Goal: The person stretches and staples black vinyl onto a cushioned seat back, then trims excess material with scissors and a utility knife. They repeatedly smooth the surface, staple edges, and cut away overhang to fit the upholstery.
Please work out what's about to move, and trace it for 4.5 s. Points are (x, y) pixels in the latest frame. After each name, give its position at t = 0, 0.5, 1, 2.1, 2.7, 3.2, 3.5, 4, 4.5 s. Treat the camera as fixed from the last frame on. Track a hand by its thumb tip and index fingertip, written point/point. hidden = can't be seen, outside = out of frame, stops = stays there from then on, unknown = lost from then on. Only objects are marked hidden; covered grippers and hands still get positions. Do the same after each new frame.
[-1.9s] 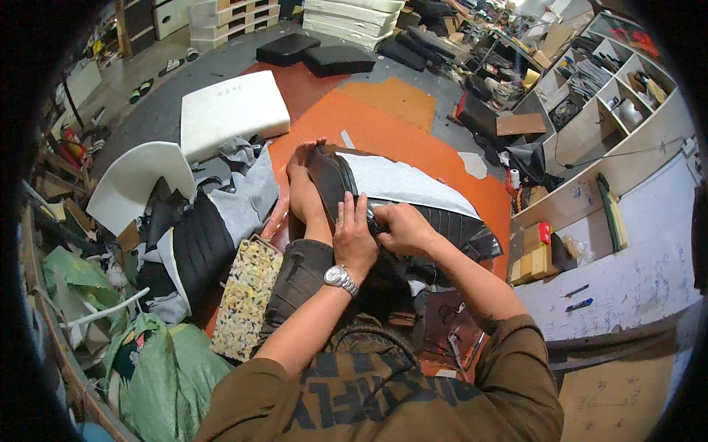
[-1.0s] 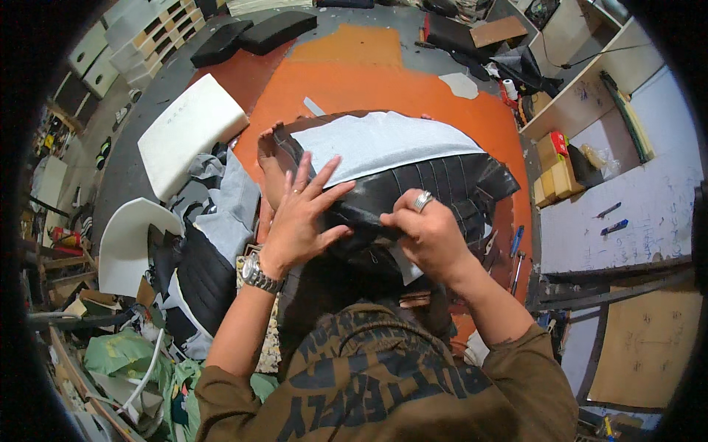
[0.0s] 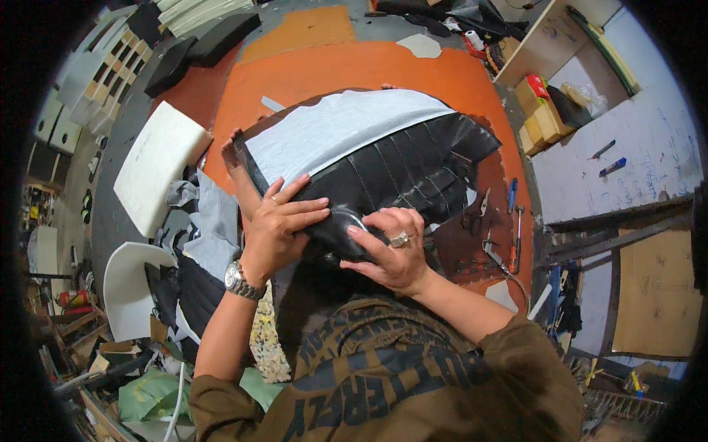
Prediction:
black vinyl cushioned seat back: (363, 169) (366, 167) (366, 166) (362, 174) (355, 176) (344, 174) (327, 175) (320, 177) (316, 176)
yellow pneumatic staple gun: hidden hidden hidden hidden hidden (500, 211) (417, 216) (406, 213) (394, 220)
left hand: (299, 231)/(327, 213) (299, 227)/(326, 210) (292, 232)/(319, 212) (341, 249)/(274, 228) (349, 251)/(276, 229) (353, 246)/(281, 226) (359, 247)/(287, 225) stops
right hand: (352, 262)/(353, 234) (352, 250)/(341, 235) (350, 263)/(338, 251) (438, 241)/(438, 233) (437, 302)/(443, 293) (488, 219)/(480, 218) (388, 226)/(405, 242) (371, 222)/(389, 233) (361, 230)/(379, 241)

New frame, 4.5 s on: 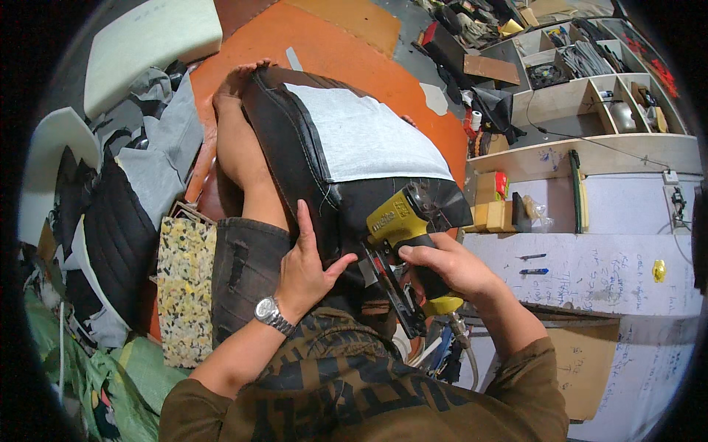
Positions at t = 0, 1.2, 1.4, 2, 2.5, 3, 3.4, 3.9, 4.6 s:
black vinyl cushioned seat back: (352, 171) (354, 173) (366, 165) (303, 143) (365, 146) (372, 144) (383, 148) (373, 149) (383, 148)
yellow pneumatic staple gun: (404, 249) (393, 252) (438, 272) (360, 299) hidden hidden hidden (392, 299) (392, 299)
left hand: (351, 258)/(295, 200) (339, 259)/(292, 200) (339, 242)/(287, 183) (184, 108)/(188, 117) (384, 179)/(397, 164) (373, 198)/(396, 178) (373, 192)/(396, 177) (387, 218)/(402, 212) (391, 202)/(412, 181)
right hand: (402, 252)/(397, 265) (386, 260)/(382, 271) (443, 296)/(423, 269) (357, 308)/(364, 292) (394, 210)/(417, 192) (404, 206)/(406, 206) (404, 213)/(411, 211) (341, 224)/(349, 204) (390, 210)/(413, 202)

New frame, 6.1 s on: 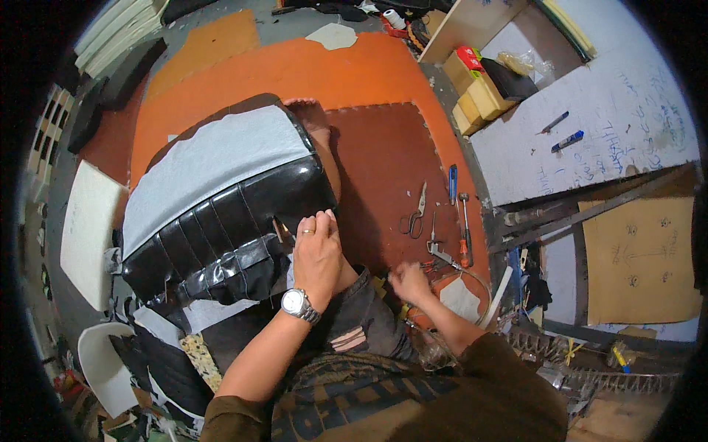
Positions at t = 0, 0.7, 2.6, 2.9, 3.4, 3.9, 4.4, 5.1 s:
black vinyl cushioned seat back: (227, 202) (224, 209) (220, 214) (228, 207) (228, 207) (221, 197) (219, 203) (213, 208)
yellow pneumatic staple gun: (393, 296) (405, 246) (313, 226) (403, 268) (396, 315) stops
metal scissors: (416, 213) (416, 213) (416, 213) (416, 213) (416, 213) (421, 210) (371, 202) (334, 206)
left hand: (330, 237)/(328, 213) (338, 245)/(333, 212) (345, 269)/(337, 240) (335, 271)/(338, 247) (327, 263)/(337, 236) (319, 218)/(312, 209) (309, 208)/(311, 202) (315, 209)/(316, 205)
right hand: (390, 274)/(398, 269) (400, 252)/(404, 248) (313, 215)/(330, 244) (398, 276)/(400, 270) (406, 233)/(418, 220) (407, 226)/(424, 216) (393, 218)/(393, 183) (368, 209)/(349, 182)

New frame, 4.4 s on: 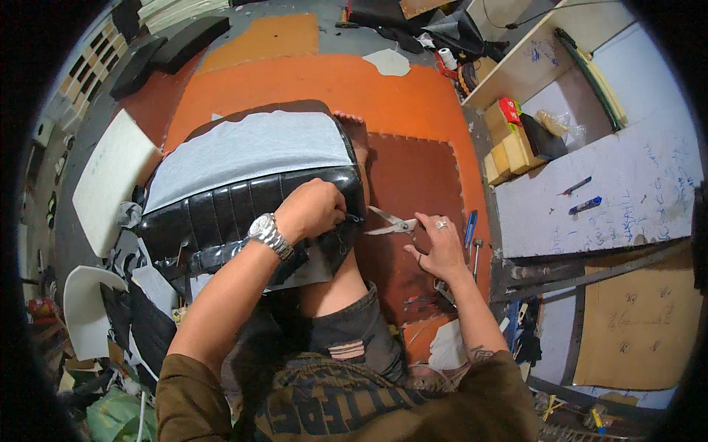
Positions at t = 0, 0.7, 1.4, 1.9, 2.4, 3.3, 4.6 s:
black vinyl cushioned seat back: (252, 190) (246, 193) (252, 190) (267, 190) (255, 192) (263, 202) (257, 204)
metal scissors: (396, 225) (365, 220) (411, 243) (394, 274) stops
blue utility knife: (470, 229) (470, 229) (470, 229) (470, 229) (461, 224) (469, 342) (500, 318)
left hand: (337, 218)/(339, 213) (342, 220)/(344, 216) (287, 355)/(298, 343) (249, 272)/(274, 280) (239, 269)/(261, 284) (241, 247)/(253, 275) (280, 292)/(290, 304)
right hand: (410, 246)/(418, 214) (390, 233)/(379, 203) (400, 263)/(417, 244) (440, 250)/(444, 248) (446, 232)/(451, 235) (454, 337)/(469, 336) (486, 322)/(495, 319)

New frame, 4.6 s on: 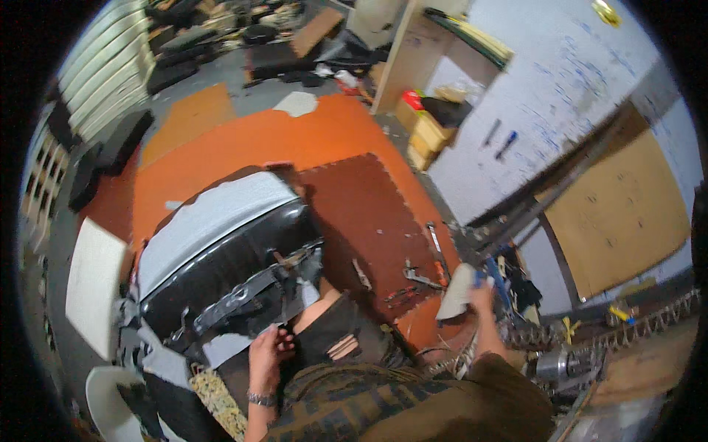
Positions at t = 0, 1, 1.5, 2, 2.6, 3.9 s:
black vinyl cushioned seat back: (227, 260) (222, 266) (222, 266) (212, 260) (206, 266) (211, 270)
blue utility knife: (480, 278) (219, 359) (227, 348) (162, 319) (147, 325) (150, 329)
left hand: (270, 325)/(283, 333) (238, 409)/(230, 415) (190, 366)/(202, 359) (188, 333)/(206, 341) (184, 348)/(206, 347) (193, 342)/(205, 348)
right hand: (472, 288)/(479, 283) (255, 341)/(244, 329) (263, 330)/(269, 331) (202, 305)/(190, 293) (189, 308)/(174, 306) (192, 308)/(179, 317)

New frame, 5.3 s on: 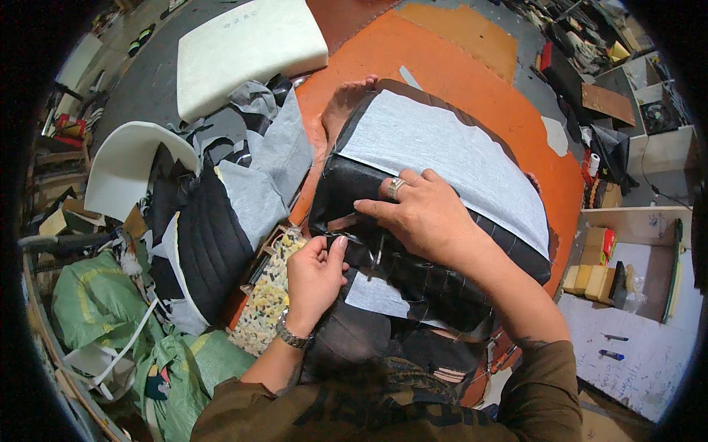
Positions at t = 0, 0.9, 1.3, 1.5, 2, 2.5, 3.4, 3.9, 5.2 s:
black vinyl cushioned seat back: (431, 204) (436, 201) (440, 204) (441, 205) (443, 204) (438, 206) (448, 212) (440, 229) (453, 224)
blue utility knife: (354, 219) (357, 226) (395, 216) (393, 214) (402, 191) (410, 213) (393, 221) (479, 211) (392, 248)
left hand: (342, 238)/(341, 253) (344, 251)/(338, 251) (350, 266)/(346, 262) (345, 268)/(342, 265) (346, 275)/(344, 270) (352, 273)/(348, 268) (341, 292)/(338, 288) (264, 293)/(262, 279) (383, 257)/(385, 273)
right hand: (384, 220)/(363, 206) (382, 228)/(361, 220) (382, 239)/(365, 231) (376, 235)/(378, 233) (376, 216)/(376, 213) (392, 226)/(383, 224) (374, 241)/(384, 241) (472, 233)/(481, 211) (419, 252)/(404, 242)

